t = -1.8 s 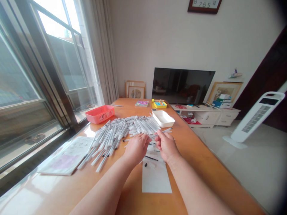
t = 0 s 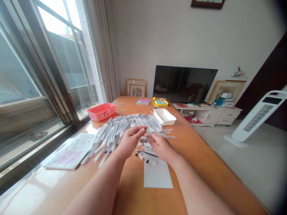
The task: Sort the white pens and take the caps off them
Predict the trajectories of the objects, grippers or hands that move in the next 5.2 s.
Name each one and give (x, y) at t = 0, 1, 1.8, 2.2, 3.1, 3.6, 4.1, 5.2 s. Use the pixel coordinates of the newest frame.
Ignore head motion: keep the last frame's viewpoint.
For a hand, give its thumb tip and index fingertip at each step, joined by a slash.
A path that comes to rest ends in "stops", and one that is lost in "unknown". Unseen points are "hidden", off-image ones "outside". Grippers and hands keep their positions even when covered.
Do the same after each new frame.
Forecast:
white pen: (151, 136) (149, 137) (150, 138) (150, 138) (150, 138) (151, 138) (151, 138) (170, 128)
left hand: (146, 130)/(148, 128) (140, 127)/(139, 129) (141, 129)/(138, 137) (139, 128)/(137, 138) (139, 129)/(136, 138) (140, 130)/(138, 138) (143, 133)/(142, 133) (140, 133)/(139, 135)
right hand: (148, 138)/(146, 138) (148, 138)/(148, 144) (150, 140)/(149, 139) (150, 140)/(149, 140) (151, 140)/(149, 140) (151, 140)/(150, 140) (153, 141)/(152, 140) (176, 125)/(178, 128)

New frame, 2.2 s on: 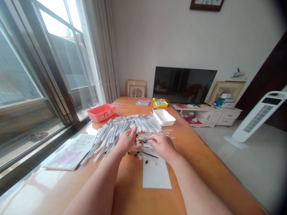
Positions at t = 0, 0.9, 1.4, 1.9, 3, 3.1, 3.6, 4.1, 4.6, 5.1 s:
white pen: (149, 139) (149, 139) (150, 138) (150, 139) (169, 129) (166, 131) (155, 138) hidden hidden hidden
left hand: (138, 129)/(136, 139) (139, 130)/(135, 139) (140, 131)/(137, 139) (142, 133)/(141, 134) (140, 134)/(138, 136) (141, 137)/(139, 138) (136, 136)/(136, 135) (119, 132)/(119, 129) (121, 136)/(121, 135) (121, 129)/(121, 131)
right hand: (149, 141)/(148, 141) (150, 141)/(148, 140) (150, 141)/(149, 140) (152, 142)/(151, 141) (175, 126)/(177, 129) (172, 127)/(173, 129) (156, 139)/(154, 140) (152, 147)/(148, 148) (154, 145)/(151, 146) (156, 136)/(154, 136)

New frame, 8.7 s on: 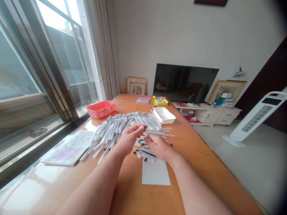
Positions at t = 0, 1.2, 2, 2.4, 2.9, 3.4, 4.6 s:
white pen: (149, 136) (149, 135) (149, 137) (149, 137) (149, 137) (150, 137) (157, 130)
left hand: (144, 127)/(147, 127) (141, 126)/(142, 127) (140, 127)/(135, 136) (142, 128)/(137, 136) (142, 129)/(138, 136) (139, 128)/(134, 137) (137, 127)/(136, 130)
right hand: (145, 138)/(144, 141) (147, 138)/(148, 140) (150, 139)/(150, 140) (150, 139)/(151, 140) (151, 138)/(151, 140) (153, 139)/(153, 139) (166, 123)/(168, 126)

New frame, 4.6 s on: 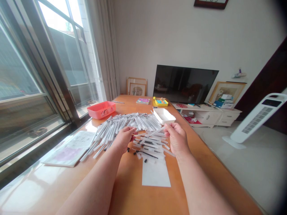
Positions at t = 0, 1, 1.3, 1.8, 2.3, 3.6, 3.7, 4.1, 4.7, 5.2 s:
white pen: (157, 131) (171, 128) (175, 129) (182, 127) (156, 134) (153, 134) (153, 133) (153, 134) hidden hidden
white pen: hidden hidden hidden hidden hidden hidden hidden hidden (151, 126) (161, 128)
left hand: (137, 128)/(136, 131) (143, 142)/(146, 141) (148, 144)/(150, 142) (150, 145)/(153, 142) (153, 144)/(156, 143) (140, 134)/(138, 132) (139, 134)/(136, 133) (135, 133)/(134, 134) (143, 133)/(145, 133) (151, 137)/(151, 137)
right hand: (167, 124)/(168, 127) (182, 122)/(184, 126) (187, 123)/(187, 127) (195, 123)/(195, 127) (161, 132)/(161, 133) (157, 134)/(155, 133) (157, 134)/(155, 133) (157, 134)/(156, 133) (155, 129)/(154, 131) (158, 128)/(158, 132)

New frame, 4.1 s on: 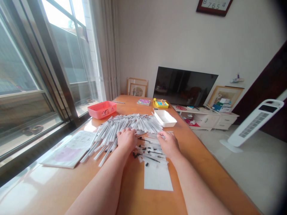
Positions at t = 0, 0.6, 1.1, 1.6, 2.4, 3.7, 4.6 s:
white pen: hidden (153, 128) (164, 131) (166, 130) (166, 130) (166, 130) (151, 136)
left hand: (137, 134)/(136, 135) (146, 135)/(147, 135) (153, 139)/(153, 139) (157, 136)/(153, 145) (156, 134)/(155, 144) (150, 138)/(150, 135) (144, 127)/(145, 126)
right hand: (159, 136)/(158, 135) (158, 131)/(156, 133) (161, 130)/(161, 134) (163, 128)/(162, 133) (164, 127)/(162, 132) (164, 128)/(163, 132) (153, 137)/(150, 146)

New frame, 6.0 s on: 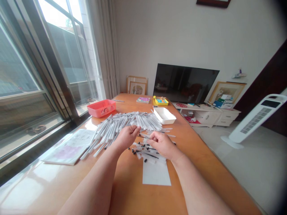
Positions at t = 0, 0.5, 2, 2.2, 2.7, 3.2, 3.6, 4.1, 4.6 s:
white pen: (148, 138) (148, 136) (153, 131) (152, 131) (156, 131) (169, 126) (156, 133) (152, 138) (153, 133)
left hand: (141, 127)/(136, 136) (140, 126)/(136, 135) (142, 128)/(140, 134) (139, 127)/(136, 137) (142, 134)/(141, 132) (139, 140)/(141, 142) (128, 130)/(130, 127) (122, 132)/(125, 129) (145, 133)/(144, 126)
right hand: (147, 140)/(151, 142) (149, 138)/(151, 140) (159, 130)/(162, 130) (160, 130)/(163, 130) (162, 131)/(165, 131) (175, 126)/(177, 127) (161, 135)/(161, 137) (161, 140)/(158, 141) (160, 136)/(158, 136)

